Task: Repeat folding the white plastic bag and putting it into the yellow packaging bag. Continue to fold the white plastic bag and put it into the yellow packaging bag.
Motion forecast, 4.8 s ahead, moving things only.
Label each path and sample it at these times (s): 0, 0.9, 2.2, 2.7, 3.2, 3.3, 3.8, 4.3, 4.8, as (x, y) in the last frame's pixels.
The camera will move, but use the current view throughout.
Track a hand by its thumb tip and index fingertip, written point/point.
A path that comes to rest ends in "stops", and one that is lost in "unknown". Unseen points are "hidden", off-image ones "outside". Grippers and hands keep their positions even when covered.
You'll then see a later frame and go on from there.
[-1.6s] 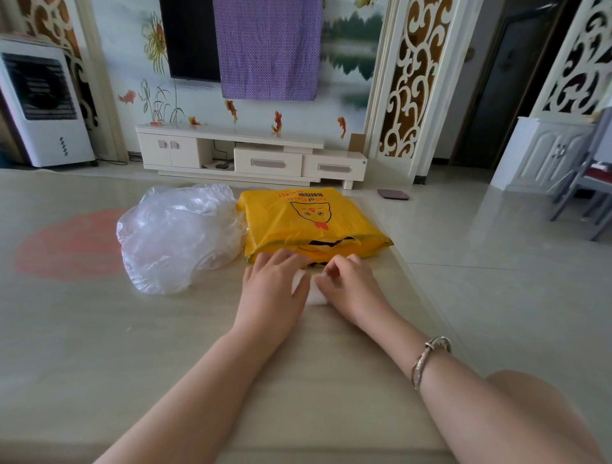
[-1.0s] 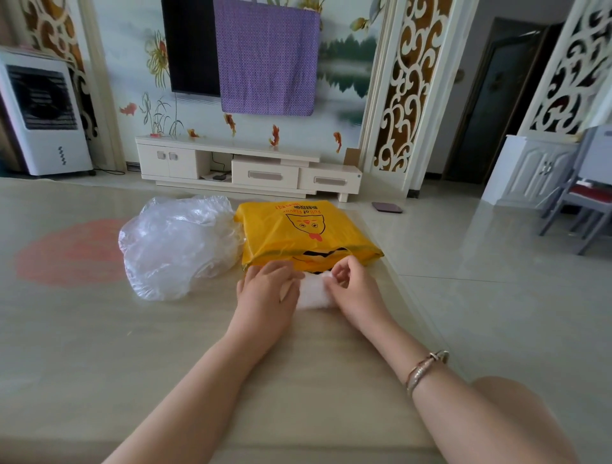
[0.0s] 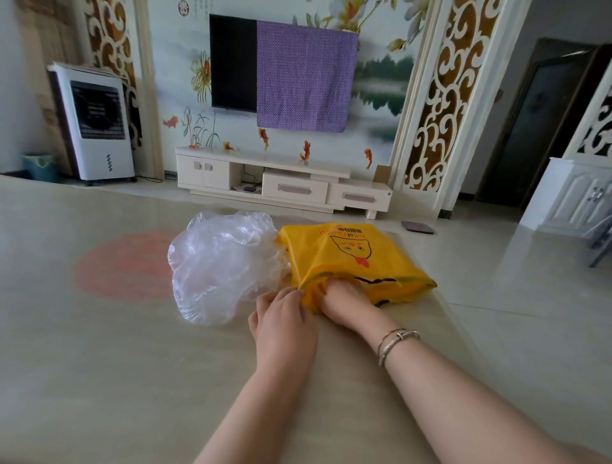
white plastic bag: hidden hidden (372, 313) (371, 318) (382, 342) (377, 335) (369, 312) (373, 318) (367, 310)
left hand: (296, 301)/(303, 281) (250, 292)/(240, 291) (362, 294)/(362, 306) (336, 290)/(333, 301) (378, 306)/(371, 314) (364, 303)/(360, 308) (367, 307)/(343, 302) (354, 303)/(359, 303) (314, 282)/(315, 293)
right hand: (314, 285)/(319, 293) (364, 309)/(349, 306) (369, 294)/(365, 297) (401, 279)/(397, 291) (393, 281)/(382, 297) (397, 274)/(377, 287) (369, 302)/(366, 305) (389, 286)/(376, 287) (409, 285)/(401, 290)

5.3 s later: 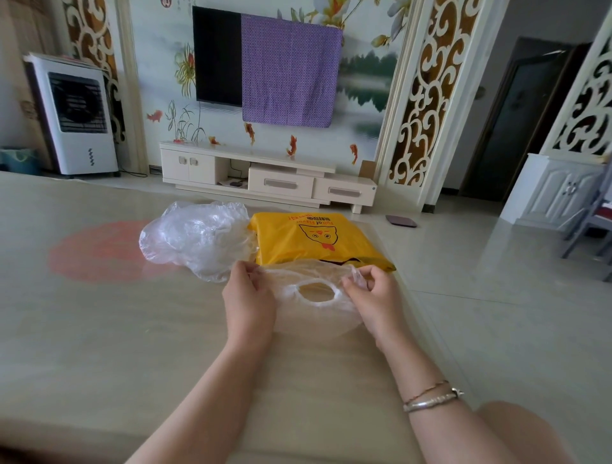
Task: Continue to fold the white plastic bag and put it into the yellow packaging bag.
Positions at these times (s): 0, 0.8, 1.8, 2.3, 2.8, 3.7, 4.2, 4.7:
white plastic bag: (314, 298) (306, 318) (302, 302) (293, 306) (291, 307) (295, 315) (296, 312) (291, 306)
left hand: (252, 276)/(261, 271) (297, 337)/(288, 288) (268, 296)/(264, 311) (250, 285)/(250, 278) (301, 265)/(300, 257) (290, 303)/(267, 274) (273, 308)/(279, 312) (279, 312)/(273, 298)
right hand: (343, 276)/(348, 277) (318, 332)/(328, 292) (334, 289)/(340, 306) (318, 289)/(337, 281) (318, 271)/(334, 283) (316, 348)/(309, 341) (307, 312)/(318, 331) (305, 297)/(320, 292)

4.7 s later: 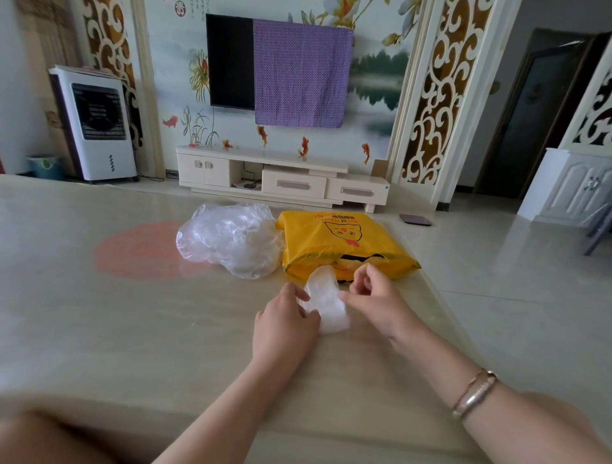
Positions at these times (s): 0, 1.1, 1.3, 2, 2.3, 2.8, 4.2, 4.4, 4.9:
left hand: (313, 306)/(307, 293) (321, 300)/(311, 282) (305, 297)/(300, 285) (300, 275)/(292, 268) (304, 277)/(297, 274) (307, 276)/(296, 274) (197, 274)/(217, 256) (183, 276)/(201, 260) (199, 264)/(208, 252)
right hand: (337, 292)/(352, 287) (328, 312)/(336, 306) (323, 301)/(331, 306) (319, 278)/(325, 287) (318, 281)/(330, 274) (332, 293)/(322, 296) (276, 246)/(260, 249) (230, 235)/(218, 232) (271, 228)/(249, 219)

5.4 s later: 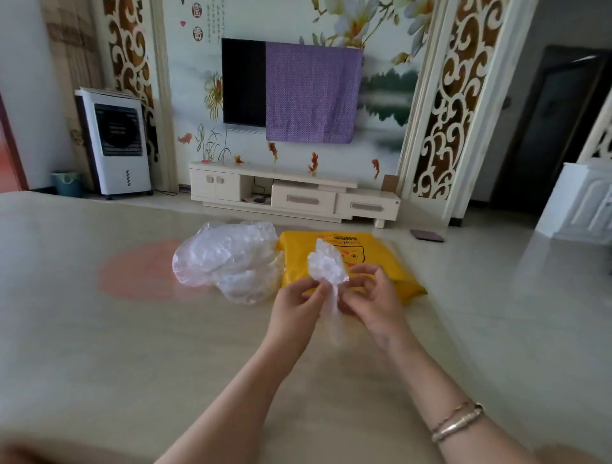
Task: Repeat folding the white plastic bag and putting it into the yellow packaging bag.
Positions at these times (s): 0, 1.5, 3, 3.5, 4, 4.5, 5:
white plastic bag: (329, 277) (341, 328) (339, 323) (342, 354) (345, 358) (353, 367) (342, 339)
left hand: (328, 285)/(336, 296) (324, 289)/(329, 295) (287, 290)/(292, 302) (306, 319)/(282, 302) (343, 379)/(336, 326) (352, 392)/(336, 358) (302, 331)/(308, 343)
right hand: (332, 286)/(345, 272) (360, 271)/(352, 280) (375, 295)/(378, 300) (384, 318)/(392, 321) (363, 360)/(356, 329) (375, 394)/(367, 367) (377, 324)/(375, 335)

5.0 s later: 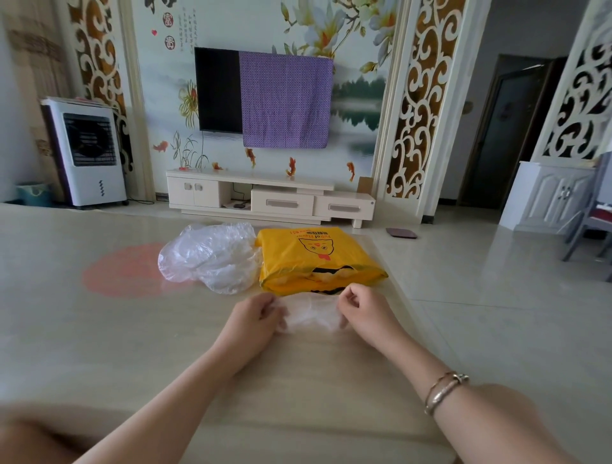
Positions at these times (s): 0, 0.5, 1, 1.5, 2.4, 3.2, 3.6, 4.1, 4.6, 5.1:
white plastic bag: (311, 313) (310, 319) (305, 310) (306, 321) (311, 326) (305, 310) (303, 307) (310, 312) stops
left hand: (277, 309)/(281, 318) (267, 301)/(264, 300) (252, 288)/(255, 282) (312, 301)/(314, 303) (307, 319)/(307, 315) (288, 314)/(284, 299) (289, 309)/(285, 295) (305, 321)/(301, 304) (292, 301)/(284, 296) (296, 295)/(283, 293)
right hand: (340, 299)/(339, 308) (338, 295)/(348, 288) (331, 283)/(348, 297) (346, 256)/(347, 269) (318, 347)/(316, 343) (317, 302)/(316, 296) (308, 333)/(301, 312) (314, 317)/(319, 308) (315, 300)/(322, 296) (315, 304)/(315, 301)

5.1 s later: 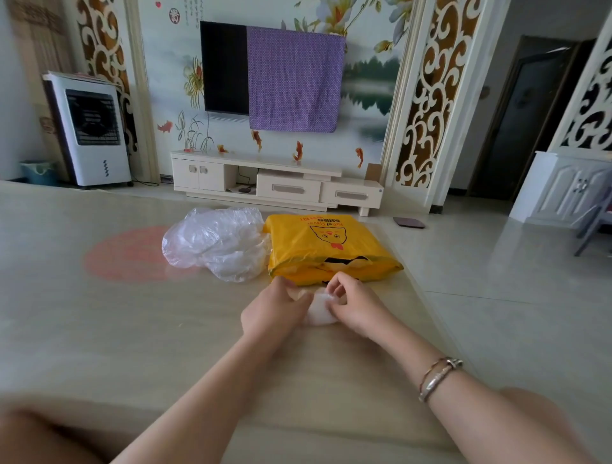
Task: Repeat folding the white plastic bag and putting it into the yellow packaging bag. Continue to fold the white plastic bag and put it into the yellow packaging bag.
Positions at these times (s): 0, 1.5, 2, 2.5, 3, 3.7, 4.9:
white plastic bag: hidden hidden hidden (238, 241) (261, 248) (327, 276) (325, 290)
left hand: (308, 287)/(293, 284) (255, 253)/(279, 266) (123, 251)/(153, 255) (129, 252)/(152, 259) (253, 249)/(249, 243) (318, 280)/(314, 283) (295, 262)/(293, 270)
right hand: (327, 297)/(327, 294) (301, 283)/(298, 264) (230, 267)/(225, 256) (193, 244)/(197, 250) (297, 257)/(279, 246) (347, 270)/(344, 277) (351, 269)/(348, 283)

